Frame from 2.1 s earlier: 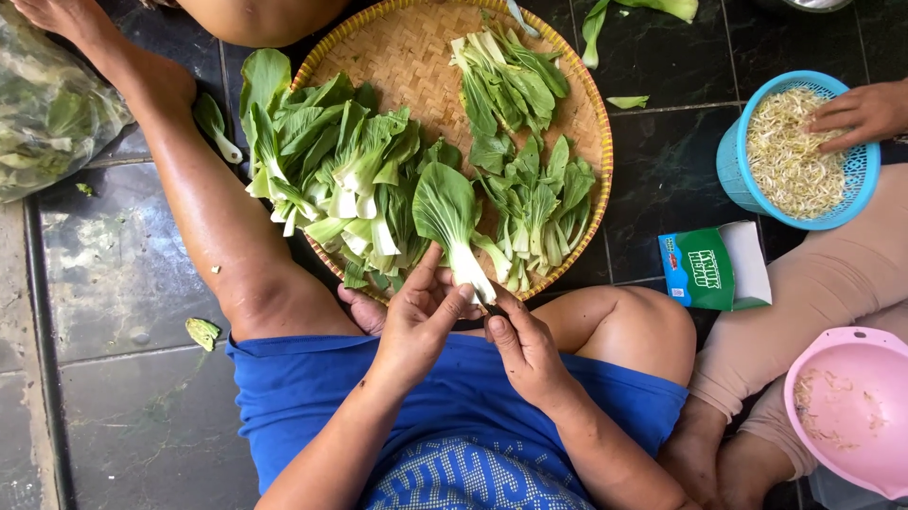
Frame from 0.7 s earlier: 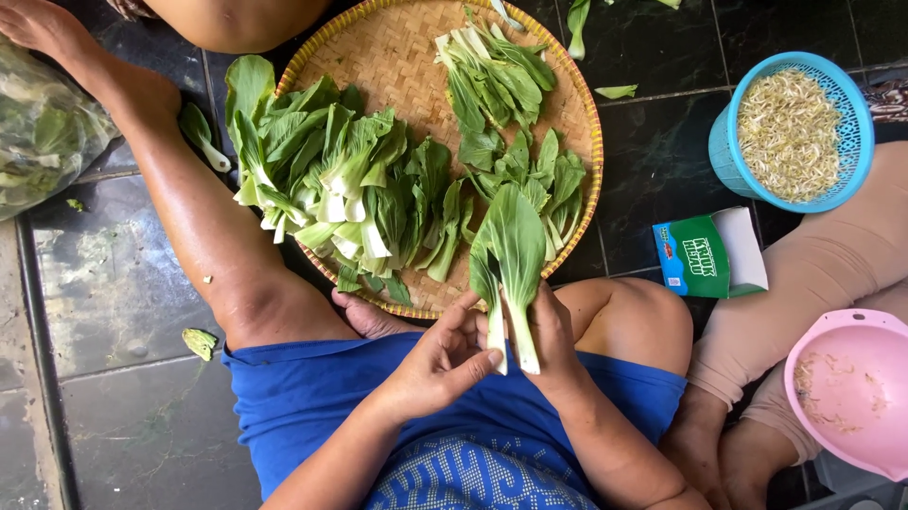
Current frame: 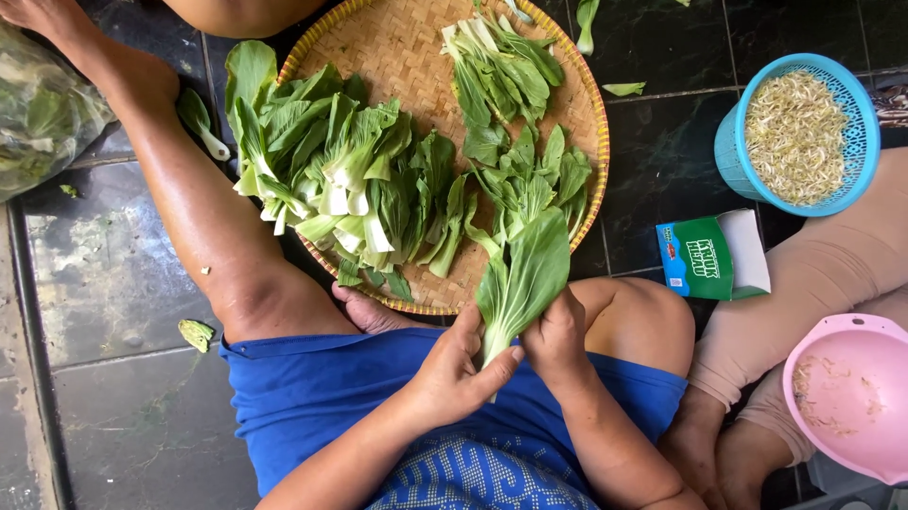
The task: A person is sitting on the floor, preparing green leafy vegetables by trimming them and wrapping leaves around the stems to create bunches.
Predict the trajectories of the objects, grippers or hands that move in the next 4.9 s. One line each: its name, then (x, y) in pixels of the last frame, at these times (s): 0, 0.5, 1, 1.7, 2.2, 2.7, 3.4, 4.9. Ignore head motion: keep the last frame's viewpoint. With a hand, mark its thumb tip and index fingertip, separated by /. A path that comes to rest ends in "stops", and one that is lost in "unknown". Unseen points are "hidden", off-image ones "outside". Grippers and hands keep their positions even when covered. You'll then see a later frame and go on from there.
small blue-handled knife: hidden hidden (559, 325) (566, 253) (590, 189) (602, 201) (490, 313) hidden
broad bok choy leaf: (519, 286) (531, 302) (488, 272) (536, 228) (540, 211) (540, 211) hidden hidden
slender bok choy leaf: (451, 227) (451, 227) (451, 227) (451, 227) (451, 227) (461, 211) (447, 230) (467, 240)
left hand: (514, 358)/(512, 305) (518, 376)/(523, 315) (517, 320)/(490, 270) (534, 269)/(535, 245) (441, 277)/(439, 258) (451, 264)/(439, 262) (451, 273)/(459, 263) (467, 296)/(456, 254)
right hand: (516, 296)/(530, 253) (527, 280)/(561, 229) (551, 248)/(533, 238) (522, 249)/(545, 211) (557, 198)/(597, 170) (570, 205)/(592, 180) (503, 325)/(488, 289) (496, 322)/(481, 280)

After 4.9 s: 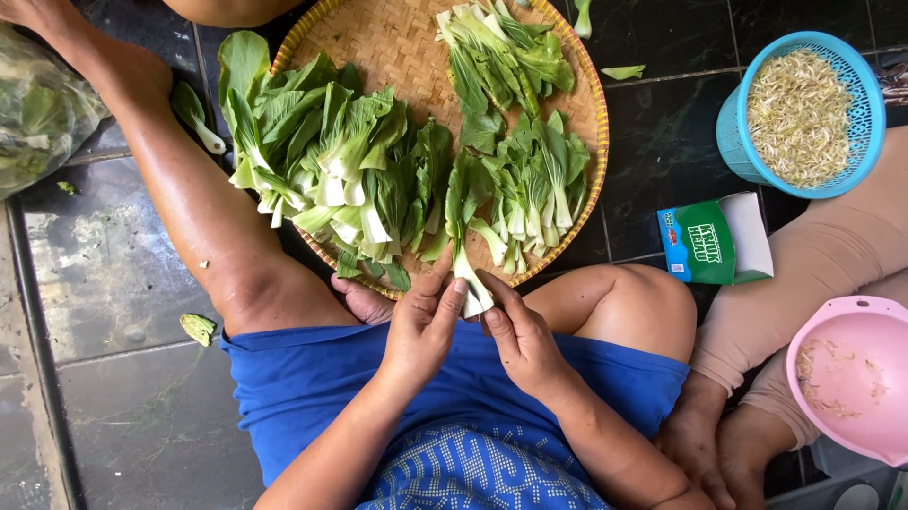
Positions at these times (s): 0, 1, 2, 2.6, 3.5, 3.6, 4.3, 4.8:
small blue-handled knife: hidden hidden hidden hidden (611, 171) (608, 170) (565, 188) (481, 309)
slender bok choy leaf: (460, 234) (495, 262) (501, 234) (538, 271) (562, 173) (564, 171) (547, 178) hidden
bok choy leaf with wide white stem: hidden hidden hidden hidden hidden (439, 189) (447, 204) (440, 212)
left hand: (464, 287)/(452, 244) (480, 318)/(484, 265) (474, 311)/(506, 295) (478, 334)/(493, 266) (555, 221)/(542, 181) (554, 225)/(540, 188) (441, 251)/(434, 247) (442, 268)/(435, 239)
right hand: (494, 312)/(479, 271) (493, 302)/(498, 269) (498, 300)/(508, 255) (533, 276)/(541, 259) (615, 187)/(634, 160) (613, 187)/(630, 162) (574, 208)/(577, 179) (497, 324)/(486, 283)

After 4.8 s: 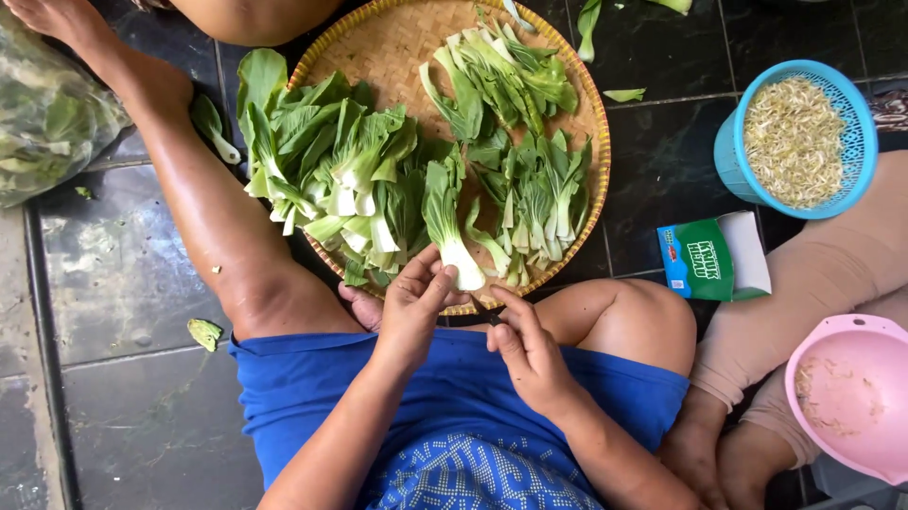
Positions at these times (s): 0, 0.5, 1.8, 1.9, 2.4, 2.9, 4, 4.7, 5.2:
small blue-handled knife: (485, 312) (483, 308) hidden hidden hidden hidden hidden hidden (508, 299)
bok choy leaf with wide white stem: (447, 220) (443, 228) (454, 241) (453, 242) (472, 258) (487, 270) (492, 266) (457, 270) (484, 253)
left hand: (448, 272)/(441, 245) (450, 276)/(430, 237) (458, 296)/(442, 254) (460, 299)/(444, 254) (479, 319)/(462, 262) (479, 340)/(470, 280) (475, 336)/(481, 294) (454, 329)/(455, 282) (481, 316)/(443, 251)
right hand: (500, 326)/(491, 287) (499, 324)/(485, 287) (497, 317)/(480, 293) (493, 316)/(478, 279) (500, 310)/(488, 266) (490, 317)/(504, 263) (512, 276)/(518, 240) (553, 225)/(556, 199) (476, 295)/(488, 265)

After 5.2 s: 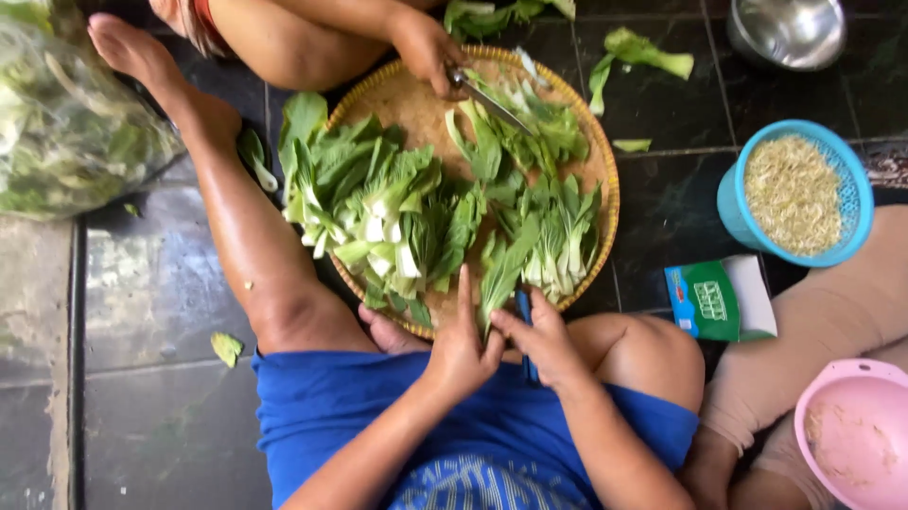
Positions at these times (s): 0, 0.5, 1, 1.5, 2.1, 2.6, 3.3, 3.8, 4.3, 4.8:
small blue-handled knife: (525, 319) (584, 251) (597, 210) (591, 219) (543, 256) (478, 309) (476, 308) hidden hidden hidden
bok choy leaf with wide white stem: (505, 272) (563, 224) (572, 199) (558, 214) (558, 214) hidden hidden hidden hidden hidden
small pale bok choy leaf: hidden hidden (389, 176) (382, 173) (420, 219) (427, 233) (442, 238) (460, 254) (474, 273) (489, 285)
left hand: (499, 334)/(464, 270) (507, 284)/(484, 222) (406, 206)/(388, 184) (369, 195)/(361, 180) (425, 260)/(420, 245) (437, 273)/(432, 259) (447, 283)/(432, 247) (467, 299)/(448, 248) (475, 316)/(461, 258) (484, 335)/(472, 274)
right hand: (493, 314)/(506, 286) (550, 235)/(571, 225) (568, 217)/(590, 205) (570, 218)/(591, 212) (520, 276)/(498, 259) (492, 325)/(474, 289) (488, 322)/(472, 286) (490, 315)/(473, 276) (496, 312)/(478, 274) (486, 315)/(489, 269)

